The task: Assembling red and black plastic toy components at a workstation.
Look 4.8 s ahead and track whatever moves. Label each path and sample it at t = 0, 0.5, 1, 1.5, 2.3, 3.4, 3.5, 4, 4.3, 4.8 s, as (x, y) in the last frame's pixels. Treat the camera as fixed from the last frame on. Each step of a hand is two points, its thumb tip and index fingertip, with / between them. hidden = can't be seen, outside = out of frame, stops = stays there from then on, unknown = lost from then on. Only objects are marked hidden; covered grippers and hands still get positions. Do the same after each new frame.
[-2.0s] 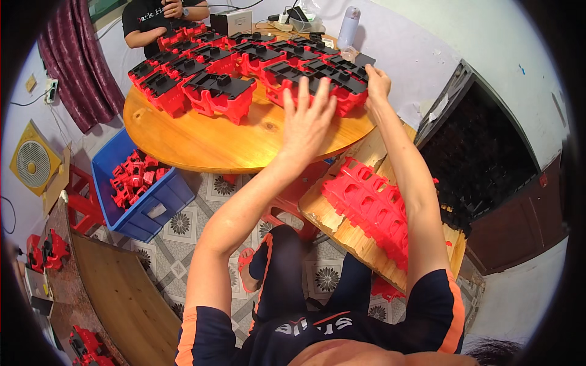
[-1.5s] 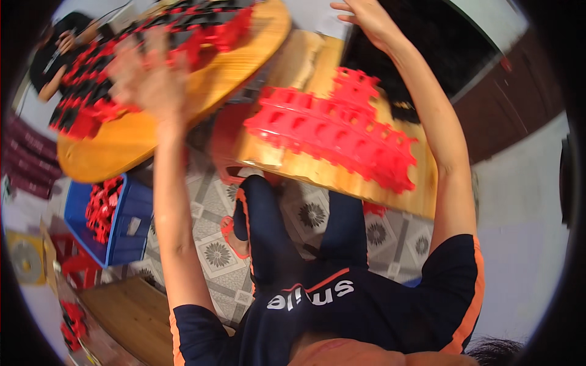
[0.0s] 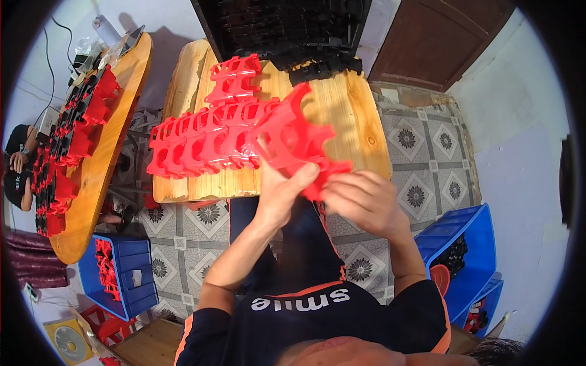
red plastic toy body: (295, 142) (223, 192) (213, 198) (205, 222) (99, 226) hidden hidden hidden hidden hidden
black plastic chassis plate: hidden (309, 73) (223, 191) (220, 207) (92, 232) hidden hidden hidden hidden hidden
red plastic toy body: (286, 126) (286, 126) (286, 126) (286, 126) (286, 126) (286, 126) (288, 129) (286, 147) (272, 180) (244, 213)
left hand: (315, 164)/(265, 124) (187, 202)/(208, 171) (202, 196)/(211, 169) (209, 210)/(191, 175) (81, 241)/(74, 236) (83, 196)/(67, 209) (196, 171)/(166, 156) (304, 168)/(238, 126) (266, 196)/(228, 157) (211, 218)/(216, 189)
right hand: (338, 196)/(336, 182) (311, 63)/(316, 63) (245, 216)/(226, 205) (229, 223)/(213, 203) (122, 236)/(102, 190) (180, 194)/(171, 181) (298, 147)/(318, 137) (308, 209)/(314, 194) (320, 49)/(321, 34) (324, 101)/(326, 94)

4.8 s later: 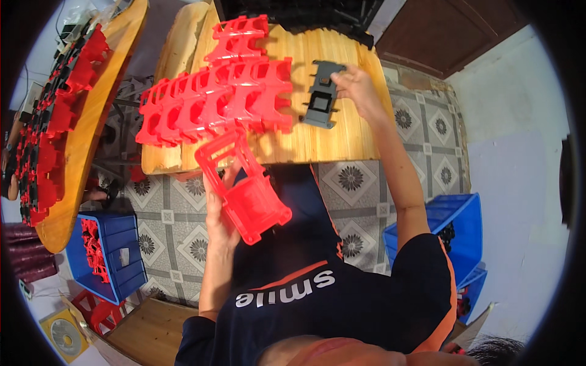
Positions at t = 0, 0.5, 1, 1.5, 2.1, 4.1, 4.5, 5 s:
red plastic toy body: (244, 186) (242, 187) (231, 191) (223, 206) (215, 217) hidden hidden hidden
black plastic chassis plate: (322, 94) (320, 107) (287, 152) (247, 185) (237, 200) hidden hidden hidden
red plastic toy body: (276, 94) (276, 94) (276, 94) (276, 94) (276, 94) (276, 94) (315, 95) (273, 149)
left hand: (211, 192)/(214, 159) (223, 190)/(205, 157) (227, 195)/(193, 163) (236, 204)/(196, 164) (208, 186)/(192, 161) (49, 231)/(42, 233) (276, 129)/(265, 94) (261, 165)/(233, 126)
right hand: (334, 72)/(335, 65) (322, 99)/(309, 88) (301, 171)/(314, 166) (258, 202)/(274, 195) (218, 160)/(212, 146) (282, 129)/(297, 110) (325, 126)/(322, 121) (324, 19)/(321, 6)

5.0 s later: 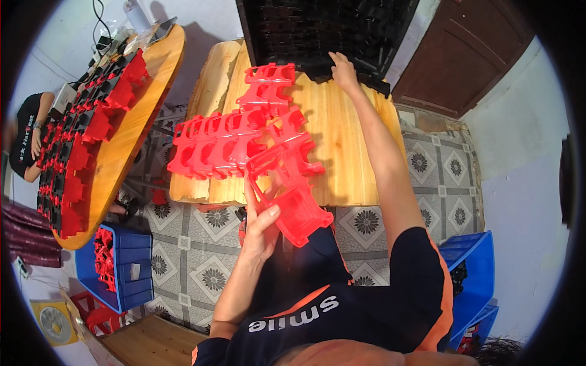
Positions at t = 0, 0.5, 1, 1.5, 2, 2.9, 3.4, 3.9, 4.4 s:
red plastic toy body: (287, 194) (257, 202) (241, 240) (242, 255) (229, 243) (135, 310) outside hidden hidden
black plastic chassis plate: hidden (308, 132) (270, 196) (274, 220) (250, 213) (158, 263) outside hidden hidden
black plastic chassis plate: hidden (361, 152) (361, 152) (361, 152) (361, 152) (361, 152) (361, 152) (361, 152) (369, 114)
left hand: (276, 208)/(252, 171) (265, 206)/(226, 172) (267, 228)/(223, 180) (253, 211)/(223, 178) (228, 198)/(221, 181) (194, 273)/(117, 266) outside outside (244, 211)/(229, 190)
right hand: (334, 65)/(330, 53) (324, 145)/(329, 136) (282, 217)/(289, 206) (261, 197)/(263, 157) (264, 224)/(261, 181) (211, 247)/(198, 199) (223, 230)/(211, 218) (266, 247)/(255, 235) (372, 125)/(393, 107)

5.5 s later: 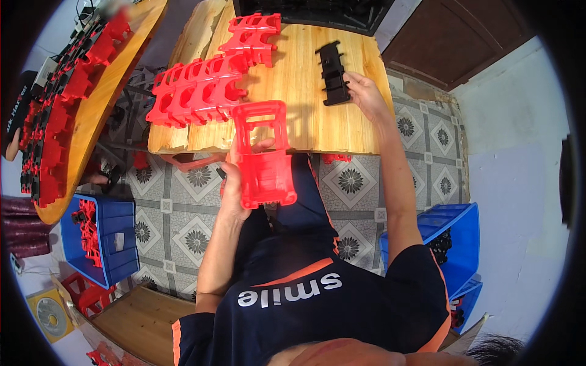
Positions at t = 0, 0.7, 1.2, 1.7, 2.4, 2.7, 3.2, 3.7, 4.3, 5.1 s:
red plastic toy body: (264, 154) (262, 150) (252, 149) (246, 164) (101, 292) outside (118, 351) hidden hidden hidden
black plastic chassis plate: (332, 73) (328, 101) (262, 148) (246, 160) (94, 317) outside (113, 356) hidden hidden hidden
red plastic toy body: (229, 86) (229, 86) (229, 86) (229, 86) (229, 86) (229, 86) (229, 86) (229, 86) (272, 107) (255, 123)
left hand: (229, 159)/(248, 131) (251, 156)/(239, 132) (255, 155)/(229, 130) (260, 162)/(231, 130) (101, 300)/(95, 291) outside (116, 365)/(120, 360) (104, 223)/(84, 218) (289, 127)/(232, 90) (263, 132)/(223, 114)
right hand: (343, 76)/(335, 73) (339, 90)/(333, 83) (287, 159)/(298, 148) (278, 157)/(288, 142) (175, 232)/(140, 192) (179, 204)/(166, 196) (228, 189)/(217, 180) (265, 121)/(274, 108) (297, 162)/(296, 148) outside

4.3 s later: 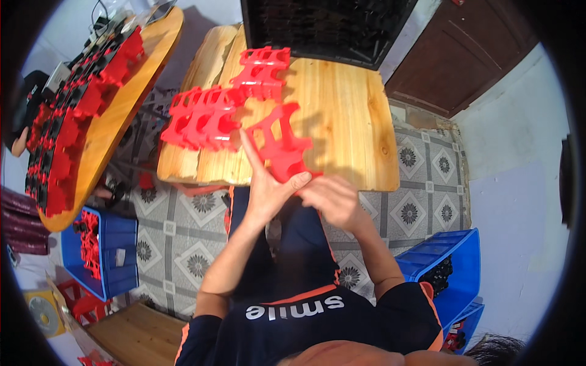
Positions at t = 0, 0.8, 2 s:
red plastic toy body: (284, 146) (265, 159) (262, 143)
pile of black chassis plates: hidden (319, 7) (321, 89)
left hand: (299, 168)/(246, 127) (274, 169)/(235, 148) (286, 146)/(224, 143)
right hand: (305, 201)/(305, 188) (327, 15)/outside (318, 150)/(338, 124)

